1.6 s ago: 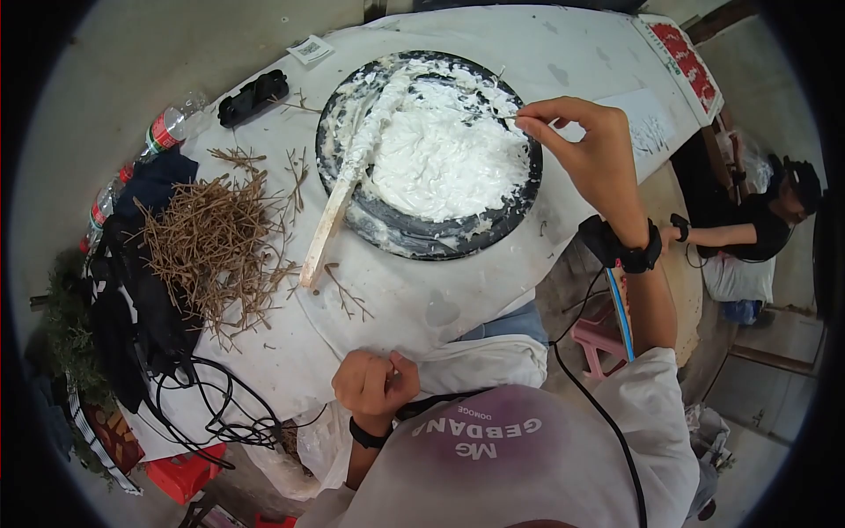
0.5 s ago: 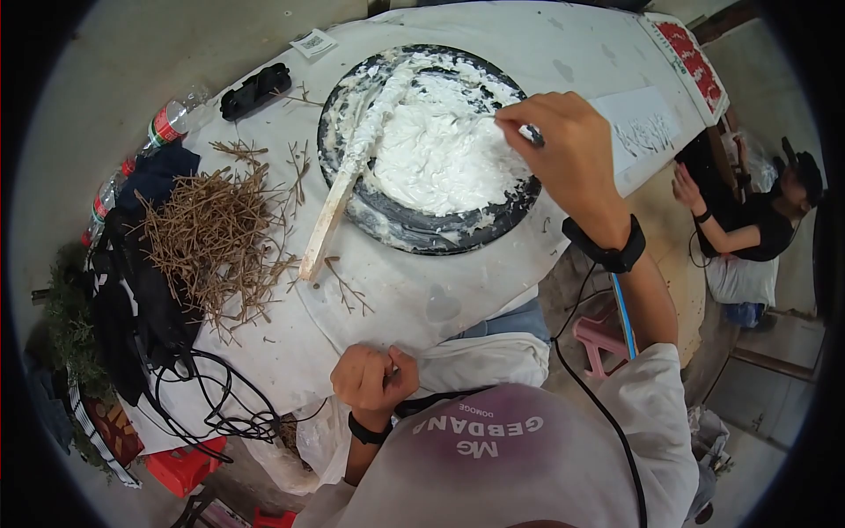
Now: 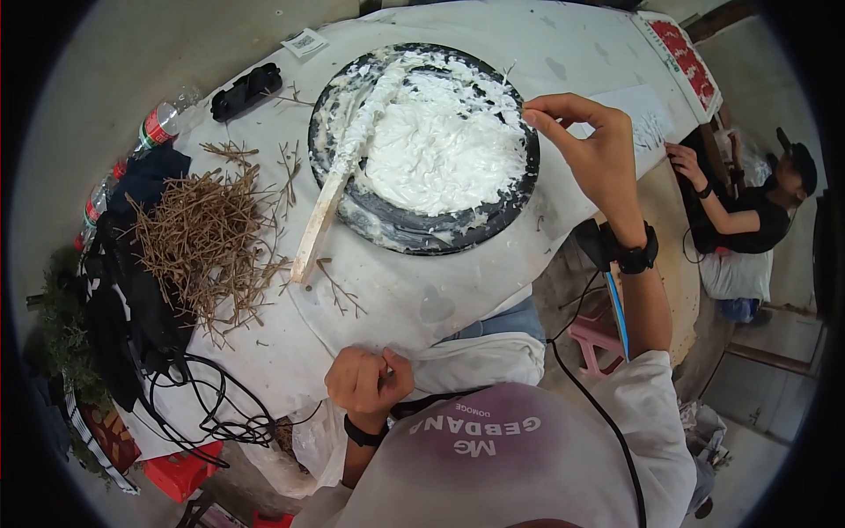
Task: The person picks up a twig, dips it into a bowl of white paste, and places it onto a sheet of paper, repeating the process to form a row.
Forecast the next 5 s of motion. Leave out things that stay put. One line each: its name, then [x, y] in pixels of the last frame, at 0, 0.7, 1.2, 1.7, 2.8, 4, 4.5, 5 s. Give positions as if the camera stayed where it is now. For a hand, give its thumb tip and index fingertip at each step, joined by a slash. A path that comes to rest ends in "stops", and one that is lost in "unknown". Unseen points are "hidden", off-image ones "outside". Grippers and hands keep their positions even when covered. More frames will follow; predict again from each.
forked twig coated in white paste: [503, 95] [482, 119] [465, 136] [477, 116] [489, 122] [462, 145] [496, 118] [513, 115]
right hand: [533, 116]/[531, 109] [520, 128]/[520, 116] [502, 150]/[498, 143] [516, 131]/[514, 125] [525, 144]/[528, 134] [493, 156]/[492, 142] [527, 128]/[525, 116] [547, 121]/[530, 123]

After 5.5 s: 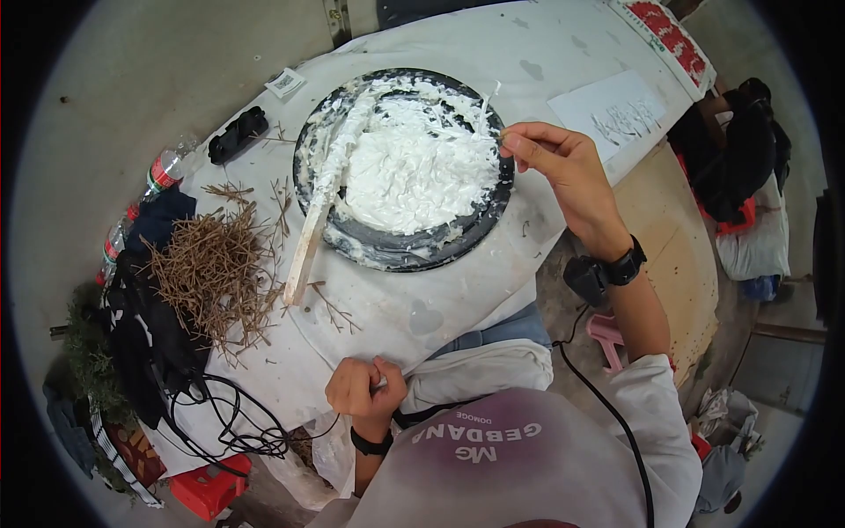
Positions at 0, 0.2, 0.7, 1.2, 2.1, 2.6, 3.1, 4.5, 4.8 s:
forked twig coated in white paste: [490, 115] [475, 114] [446, 91] [454, 95] [565, 96] [668, 106] [644, 106] hidden hidden
long forked brown twig: hidden hidden hidden hidden hidden hidden hidden [293, 368] [353, 345]
left hand: [370, 358]/[372, 381] [371, 357]/[372, 381] [371, 358]/[371, 381] [372, 358]/[372, 381] [369, 352]/[370, 379] [360, 346]/[364, 374] [368, 341]/[375, 368] [307, 397]/[307, 383] [363, 372]/[378, 358]
right hand: [511, 138]/[501, 134] [503, 132]/[497, 129] [476, 104]/[479, 100] [484, 109]/[486, 105] [606, 112]/[588, 108] [676, 118]/[673, 117] [656, 118]/[656, 119] [352, 401]/[328, 386] [388, 382]/[366, 375]

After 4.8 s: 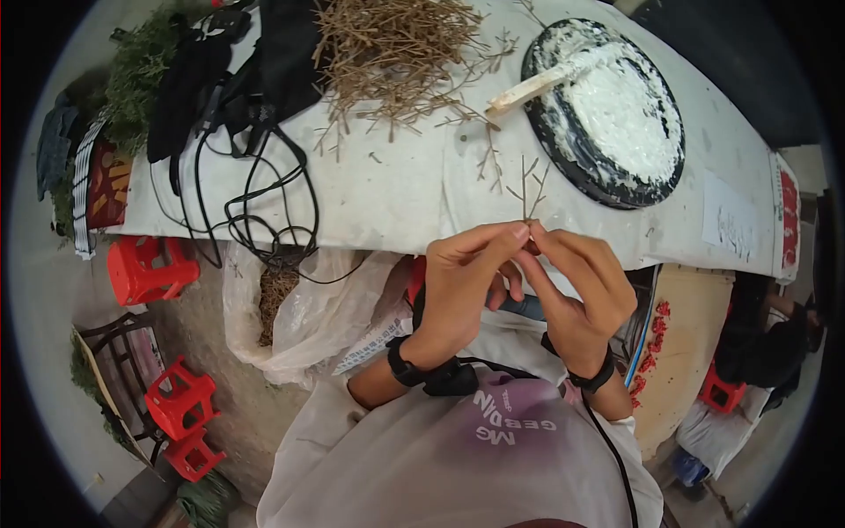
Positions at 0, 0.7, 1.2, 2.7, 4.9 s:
long forked brown twig: [529, 198] [689, 165] [669, 161] stops
small branched brown twig: [491, 154] [496, 165] [481, 179] [471, 203] [476, 202]
left hand: [510, 232]/[527, 230] [481, 179]/[521, 141] [486, 184]/[486, 173] [477, 206]/[473, 201] [477, 204]/[475, 201]
right hand: [529, 259]/[538, 231] [685, 211]/[697, 201] [685, 194]/[689, 182] [687, 198]/[686, 179] [682, 184]/[686, 175]

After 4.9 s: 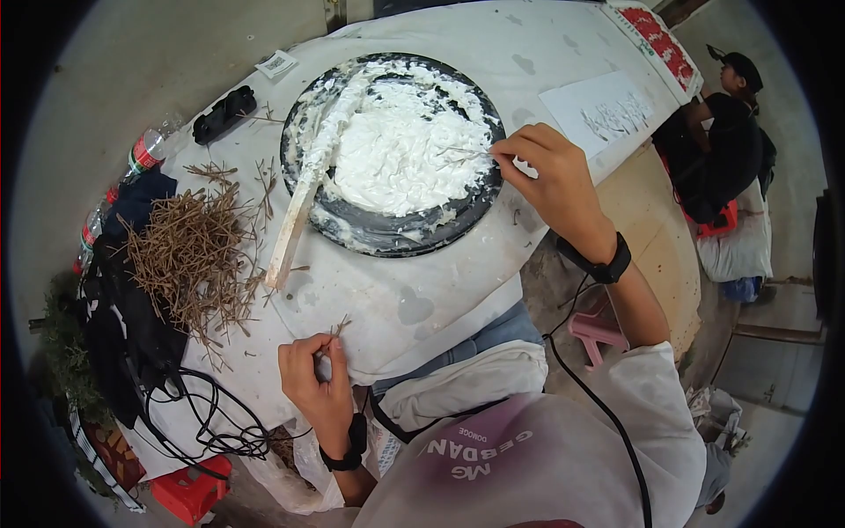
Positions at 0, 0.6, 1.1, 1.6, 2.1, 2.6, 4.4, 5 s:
long forked brown twig: [466, 153] [462, 151] [464, 157] [467, 156] [482, 130] [469, 165] [468, 148] [449, 169]
right hand: [504, 160]/[501, 147] [503, 156]/[497, 143] [510, 167]/[498, 154] [507, 162]/[505, 147] [523, 142]/[522, 128] [509, 188]/[499, 178] [507, 174]/[504, 161] [491, 208]/[475, 192]

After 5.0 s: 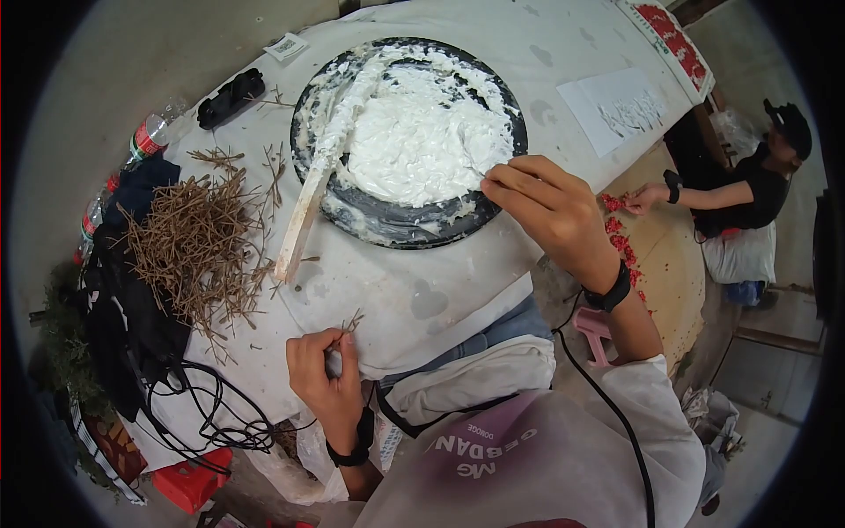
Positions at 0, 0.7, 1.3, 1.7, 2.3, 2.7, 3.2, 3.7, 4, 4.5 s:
long forked brown twig: [470, 160] [484, 162] [490, 163] [494, 155] [498, 148] [501, 142] [488, 150] [492, 108] [484, 115] [485, 106]
right hand: [513, 201]/[497, 185] [540, 191]/[522, 172] [551, 186]/[534, 169] [547, 169]/[544, 150] [531, 153]/[533, 143] [533, 148]/[535, 135] [524, 156]/[525, 146] [524, 118]/[525, 112] [516, 112]/[516, 106] [514, 105]/[514, 97]

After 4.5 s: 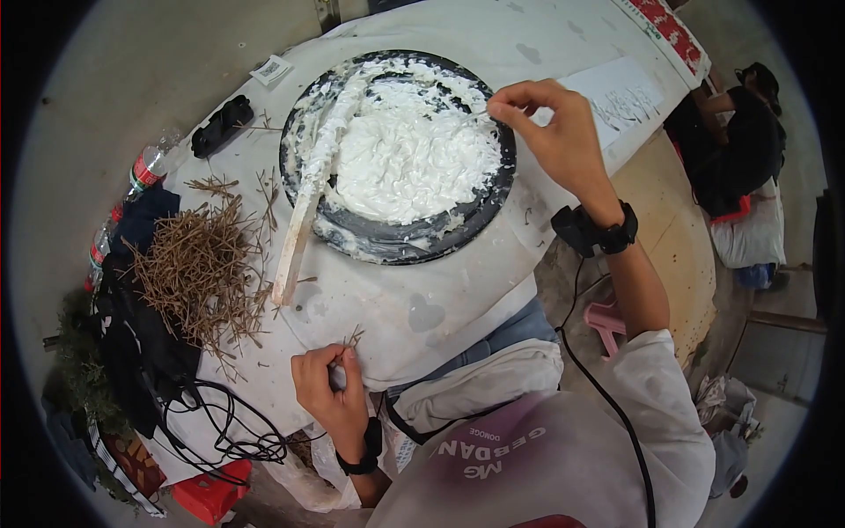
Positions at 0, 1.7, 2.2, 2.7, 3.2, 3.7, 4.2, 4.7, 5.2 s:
long forked brown twig: [466, 115] [494, 97] [461, 93] [457, 94] [459, 79] [467, 83] [456, 81] [434, 74] [435, 84]
right hand: [496, 111]/[496, 103] [539, 124]/[535, 109] [495, 90]/[488, 84] [486, 90]/[485, 87] [491, 77]/[489, 74] [502, 81]/[502, 74] [489, 81]/[490, 69] [471, 75]/[468, 65] [474, 78]/[473, 68]

